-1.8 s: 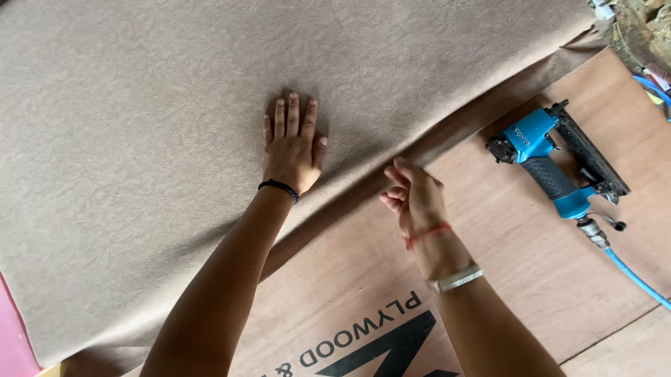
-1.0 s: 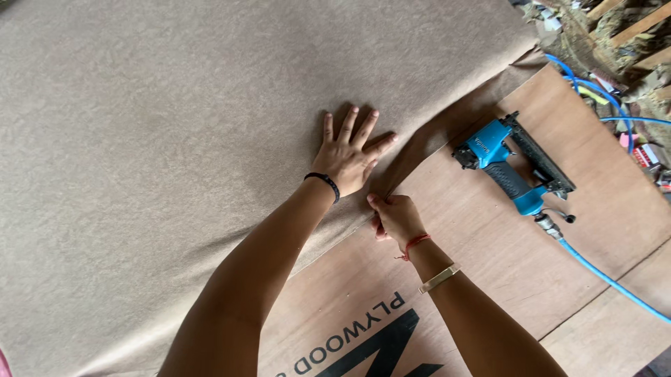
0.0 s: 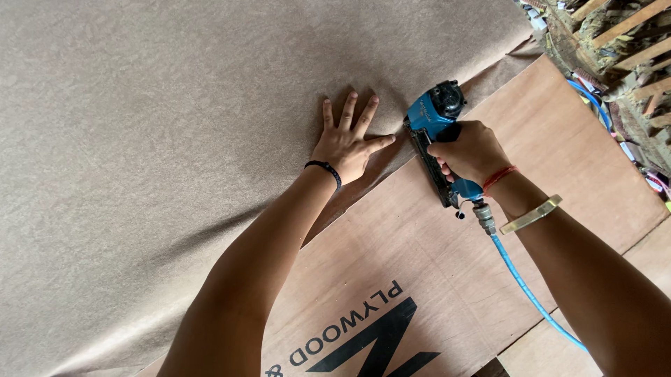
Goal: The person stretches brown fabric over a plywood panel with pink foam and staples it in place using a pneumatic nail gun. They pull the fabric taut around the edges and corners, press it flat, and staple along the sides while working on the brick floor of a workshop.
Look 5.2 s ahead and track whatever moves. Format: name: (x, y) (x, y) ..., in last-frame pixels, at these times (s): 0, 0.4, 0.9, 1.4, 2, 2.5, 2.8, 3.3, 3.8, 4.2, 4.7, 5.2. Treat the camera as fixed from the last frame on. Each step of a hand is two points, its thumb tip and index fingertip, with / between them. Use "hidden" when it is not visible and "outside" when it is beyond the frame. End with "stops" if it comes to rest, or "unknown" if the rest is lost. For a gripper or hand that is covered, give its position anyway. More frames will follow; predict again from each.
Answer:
blue pneumatic staple gun: (440, 136) (417, 154) (417, 171) (481, 189) (476, 194) (471, 185) (466, 186) (462, 214) stops
brown upholstery fabric: (210, 136) (202, 145) (193, 141) (196, 110) (251, 78) (240, 94) (235, 115) (216, 166) (209, 161) (211, 167) (173, 159) (185, 147)
left hand: (369, 156)/(392, 137) (369, 147)/(383, 100) (353, 159)/(351, 112) (347, 162)/(330, 107) (475, 86)/(480, 13) (405, 77)/(391, 34) (245, 141)/(214, 107) (128, 230)/(102, 196) (109, 254)/(71, 224) (141, 232)/(110, 197) (247, 233)/(246, 197) (235, 231)/(244, 201)
right hand: (432, 150)/(441, 160) (406, 167)/(419, 177) (405, 175)/(418, 178) (457, 209)/(474, 176) (443, 229)/(458, 191) (438, 219)/(452, 183) (438, 212)/(458, 180) (255, 285)/(263, 257) (290, 262)/(289, 252) (273, 256)/(276, 276) (266, 266)/(271, 286) (419, 218)/(435, 205)

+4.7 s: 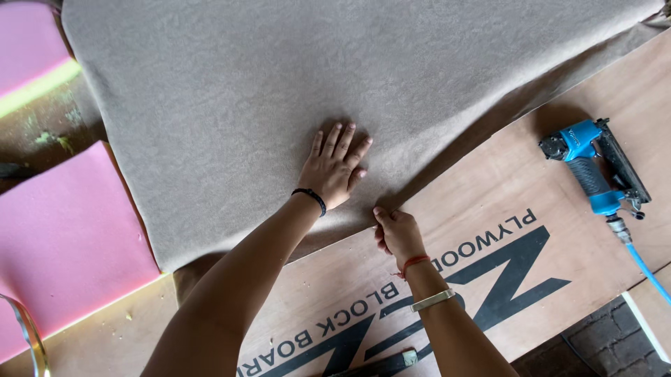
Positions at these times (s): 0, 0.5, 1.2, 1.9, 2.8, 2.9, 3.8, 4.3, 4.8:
blue pneumatic staple gun: (594, 165) (594, 165) (435, 201) (390, 193) (570, 191) (570, 191) (570, 191) (570, 191) (552, 132)
brown upholstery fabric: (315, 94) (326, 86) (322, 91) (299, 99) (294, 74) (296, 79) (327, 64) (323, 69) (323, 68)
left hand: (365, 172)/(368, 139) (351, 172)/(365, 144) (354, 171)/(367, 141) (362, 170)/(382, 136) (368, 127)/(357, 96) (375, 125)/(366, 93) (451, 130)/(471, 102) (446, 127)/(473, 114) (455, 125)/(478, 112)
right hand: (376, 207)/(378, 226) (527, 179)/(549, 164) (423, 209)/(428, 204) (391, 201)/(396, 209) (484, 192)/(481, 174) (449, 183)/(445, 167) (467, 149)/(462, 151) (505, 198)/(541, 173) (527, 143)/(534, 151)

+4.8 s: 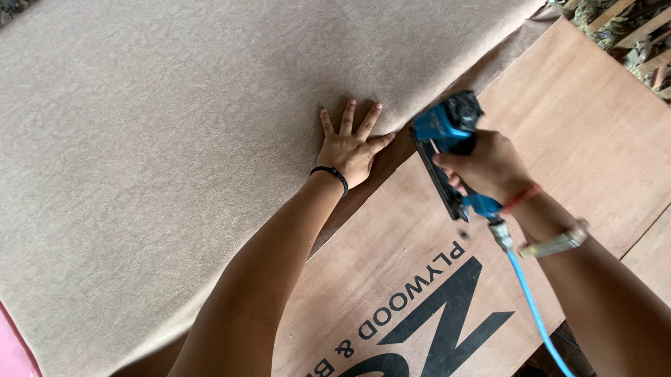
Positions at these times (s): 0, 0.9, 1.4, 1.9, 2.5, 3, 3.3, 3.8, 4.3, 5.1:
blue pneumatic staple gun: (453, 152) (403, 159) (389, 170) (355, 195) (313, 231) (284, 255) (390, 204) (473, 185) (461, 179) (421, 211)
brown upholstery fabric: (215, 126) (202, 130) (206, 138) (196, 144) (195, 153) (192, 155) (199, 145) (215, 129) (231, 129) (215, 200)
left hand: (370, 153)/(392, 134) (363, 152)/(373, 110) (330, 183)/(345, 152) (309, 200)/(322, 166) (280, 223)/(286, 180) (267, 231)/(273, 184) (273, 226)/(246, 186) (365, 154)/(366, 119) (290, 175)/(276, 144) (139, 290)/(111, 258)
right hand: (437, 163)/(449, 168) (398, 166)/(407, 172) (387, 172)/(397, 181) (356, 192)/(369, 199) (325, 218)/(341, 228) (303, 240)/(323, 250) (400, 209)/(413, 197) (456, 207)/(473, 172) (446, 197)/(465, 162) (252, 307)/(237, 306)

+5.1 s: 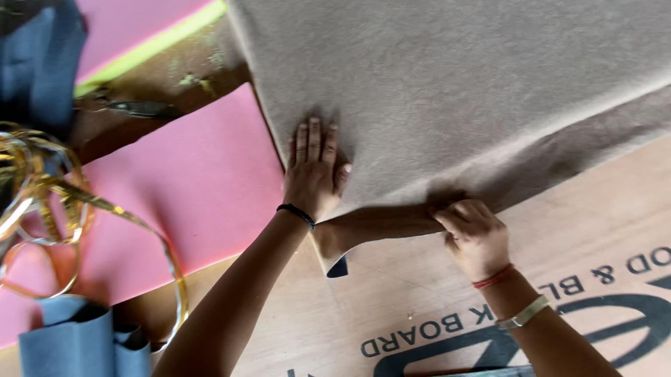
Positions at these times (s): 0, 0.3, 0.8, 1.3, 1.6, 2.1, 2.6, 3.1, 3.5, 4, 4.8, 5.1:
blue pneumatic staple gun: outside outside outside outside (668, 185) (588, 177) (540, 191) (484, 210) (448, 228) (411, 236) (331, 260) (304, 265)
brown upholstery fabric: (472, 84) (474, 72) (406, 55) (424, 59) (432, 58) (454, 52) (471, 51) (486, 51) (500, 54) (502, 52) (498, 56) (488, 54)
left hand: (351, 161)/(335, 121) (458, 150)/(463, 107) (476, 165)/(512, 142) (469, 163)/(496, 151) (473, 162)/(501, 148) (486, 158)/(505, 119) (450, 165)/(468, 125) (427, 177)/(451, 141) (408, 180)/(418, 139) (386, 192)/(403, 157) (361, 261)/(355, 228) (348, 259)/(350, 240)
right hand: (449, 217)/(437, 211) (442, 221)/(435, 222) (471, 232)/(460, 222) outside (602, 197)/(608, 190) (553, 184)/(561, 196) (518, 196)/(523, 206) (480, 211)/(487, 220) (449, 219)/(454, 228) (425, 228)/(430, 236) (365, 246)/(373, 250) (350, 249)/(359, 256)

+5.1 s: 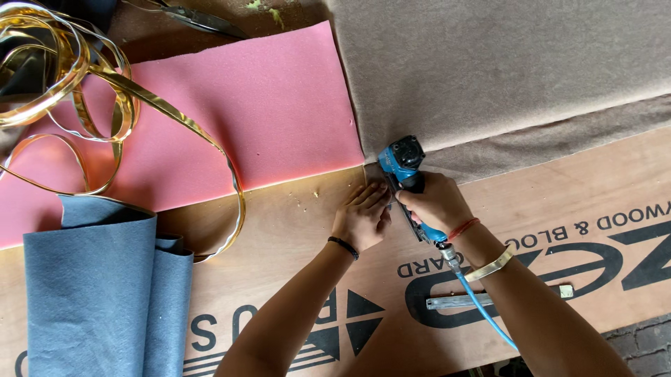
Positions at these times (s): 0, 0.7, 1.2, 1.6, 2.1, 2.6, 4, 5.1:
blue pneumatic staple gun: (407, 183) (401, 212) (519, 233) outside outside outside (408, 192) (658, 234)
brown upholstery fabric: (503, 63) (493, 69) (505, 22) stops
long flat metal blade: (498, 297) (498, 297) (498, 297) (498, 297) (498, 297) (498, 297) (498, 297) (416, 201)
left hand: (385, 207)/(388, 192) (364, 218)/(369, 218) (385, 208)/(387, 189) (583, 172)/(587, 128) (666, 165)/(668, 124) (660, 156)/(663, 121) (336, 272)/(324, 259) (406, 245)/(405, 236)
right hand: (400, 194)/(406, 201) (397, 225)/(407, 233) (505, 243)/(511, 243) outside outside outside (406, 203)/(415, 207) (628, 238)/(636, 252)

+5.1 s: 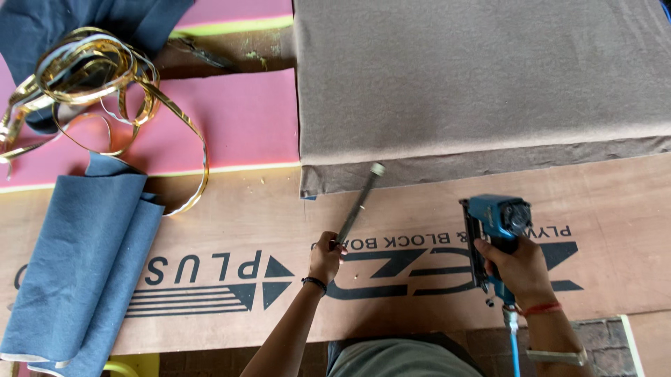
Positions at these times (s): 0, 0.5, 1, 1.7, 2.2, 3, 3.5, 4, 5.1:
blue pneumatic staple gun: (497, 241) (528, 250) (535, 235) (443, 138) (346, 61) (294, 62) (313, 57) (310, 83) (313, 103)
long flat metal blade: (355, 213) (379, 198) (378, 207) (395, 233) stops
left hand: (339, 244)/(341, 237) (386, 228)/(380, 222) (393, 243)/(378, 233) (309, 145)/(299, 135) (304, 75)/(296, 50) (284, 89)/(284, 86) (292, 86)/(274, 71) (293, 113)/(269, 89) (294, 136)/(268, 111)
right hand: (477, 242)/(485, 255) (513, 253)/(518, 255) (521, 238)/(522, 238) (430, 146)/(439, 144) (346, 79)/(361, 69) (292, 72)/(301, 72) (308, 68)/(319, 69) (311, 96)/(325, 92) (316, 113)/(327, 112)

